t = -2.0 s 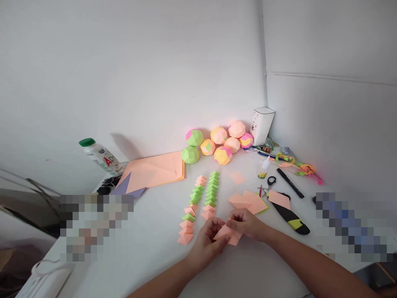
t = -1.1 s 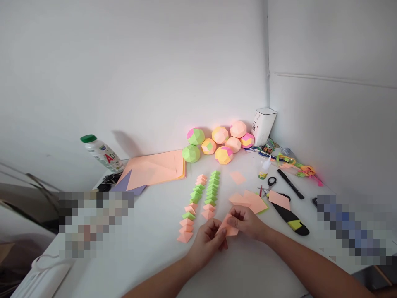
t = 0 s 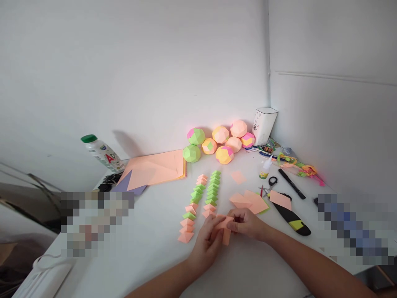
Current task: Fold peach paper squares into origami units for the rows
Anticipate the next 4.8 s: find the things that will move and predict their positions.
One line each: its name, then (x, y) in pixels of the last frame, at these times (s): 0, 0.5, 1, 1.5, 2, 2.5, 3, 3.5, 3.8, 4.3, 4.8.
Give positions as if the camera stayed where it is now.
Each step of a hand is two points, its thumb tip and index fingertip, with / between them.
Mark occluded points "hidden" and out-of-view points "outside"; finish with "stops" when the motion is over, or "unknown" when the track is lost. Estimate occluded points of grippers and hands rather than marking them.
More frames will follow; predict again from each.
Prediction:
left hand: (223, 229)/(227, 219) (224, 228)/(224, 215) (225, 228)/(230, 222) (225, 228)/(231, 236) (225, 228)/(229, 239) (226, 228)/(222, 242) (224, 225)/(225, 234) (223, 224)/(226, 233) (221, 224)/(225, 234) (219, 225)/(217, 234) (225, 231)/(222, 237)
right hand: (227, 225)/(231, 229) (226, 227)/(230, 232) (227, 223)/(232, 223) (229, 223)/(229, 222) (229, 225)/(232, 224) (231, 216)/(232, 223) (228, 221)/(227, 224) (227, 224)/(224, 226) (228, 225)/(225, 227) (225, 226)/(226, 230) (227, 232)/(230, 234)

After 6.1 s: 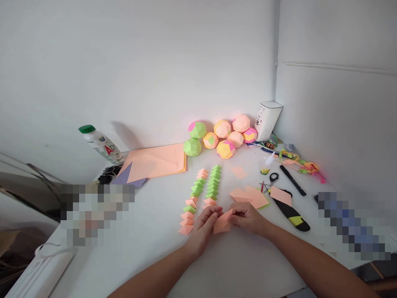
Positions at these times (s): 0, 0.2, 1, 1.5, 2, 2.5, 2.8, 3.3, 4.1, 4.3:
left hand: (216, 213)/(221, 211) (219, 215)/(224, 211) (224, 221)/(225, 215) (219, 218)/(224, 214) (222, 222)/(227, 211) (225, 221)/(232, 214) (225, 221)/(233, 219) (225, 220)/(230, 226) (224, 219)/(225, 220) (224, 220)/(226, 220)
right hand: (227, 217)/(233, 224) (228, 218)/(230, 222) (227, 220)/(239, 221) (228, 216)/(240, 218) (228, 220)/(235, 221) (228, 217)/(231, 216) (228, 217)/(231, 219) (229, 218)/(232, 220) (227, 218)/(227, 218) (226, 219)/(224, 218)

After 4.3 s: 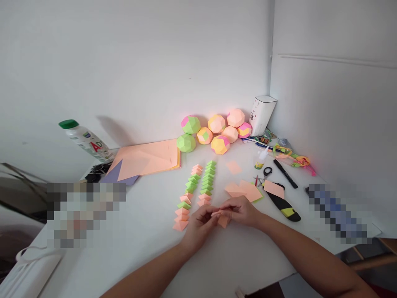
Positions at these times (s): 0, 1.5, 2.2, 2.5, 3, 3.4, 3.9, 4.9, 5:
left hand: (219, 214)/(220, 214) (218, 213)/(218, 212) (219, 213)/(217, 215) (218, 213)/(216, 215) (217, 212)/(216, 216) (217, 212)/(216, 215) (218, 212)/(216, 215) (216, 212)/(212, 217) (213, 211)/(210, 215)

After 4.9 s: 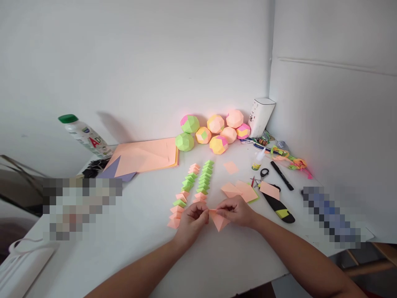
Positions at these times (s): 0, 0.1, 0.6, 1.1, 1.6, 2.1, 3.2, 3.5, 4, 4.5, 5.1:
folded peach paper square: (218, 219) (217, 219) (217, 223) (214, 217) (218, 216) (217, 219) (218, 223) (218, 224) (212, 214) stops
left hand: (210, 211)/(206, 215) (208, 210)/(205, 214) (215, 218)/(212, 220) (211, 210)/(207, 215) (208, 206)/(205, 210) (211, 209)/(209, 219) (210, 208)/(208, 221) (210, 209)/(209, 222) (207, 206)/(211, 212) (206, 205)/(207, 216) (203, 202)/(205, 212)
right hand: (218, 212)/(218, 216) (217, 211)/(218, 216) (218, 217)/(218, 222) (221, 208)/(220, 208) (221, 210)/(223, 216) (218, 212)/(222, 218) (294, 198)/(314, 194) (255, 196)/(253, 181) (212, 210)/(215, 216) (213, 212)/(222, 223) (214, 210)/(211, 219)

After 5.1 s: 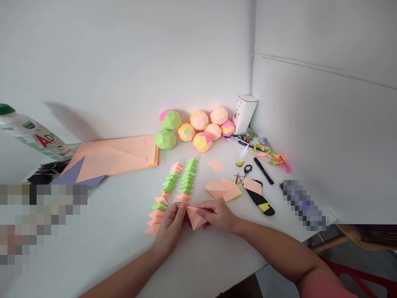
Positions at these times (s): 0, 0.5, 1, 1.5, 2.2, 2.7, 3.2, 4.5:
left hand: (185, 204)/(188, 213) (191, 205)/(188, 204) (189, 207)/(187, 202) (195, 212)/(196, 204) (194, 212)/(194, 202) (194, 212)/(193, 203) (194, 211)/(197, 211) (194, 213)/(198, 213)
right hand: (197, 210)/(194, 220) (199, 205)/(194, 212) (197, 212)/(193, 206) (198, 209)/(194, 205) (198, 209)/(195, 208) (198, 212)/(195, 211) (198, 211)/(194, 212) (196, 212)/(198, 214)

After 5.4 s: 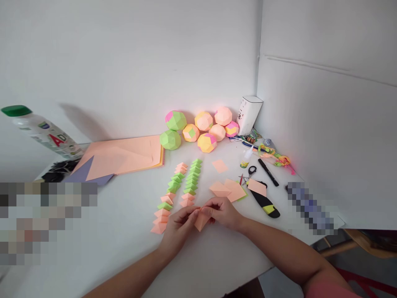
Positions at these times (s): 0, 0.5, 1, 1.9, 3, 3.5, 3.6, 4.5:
folded peach paper square: (202, 219) (203, 219) (202, 218) (202, 217) (201, 213) (200, 211) (200, 210) (201, 217)

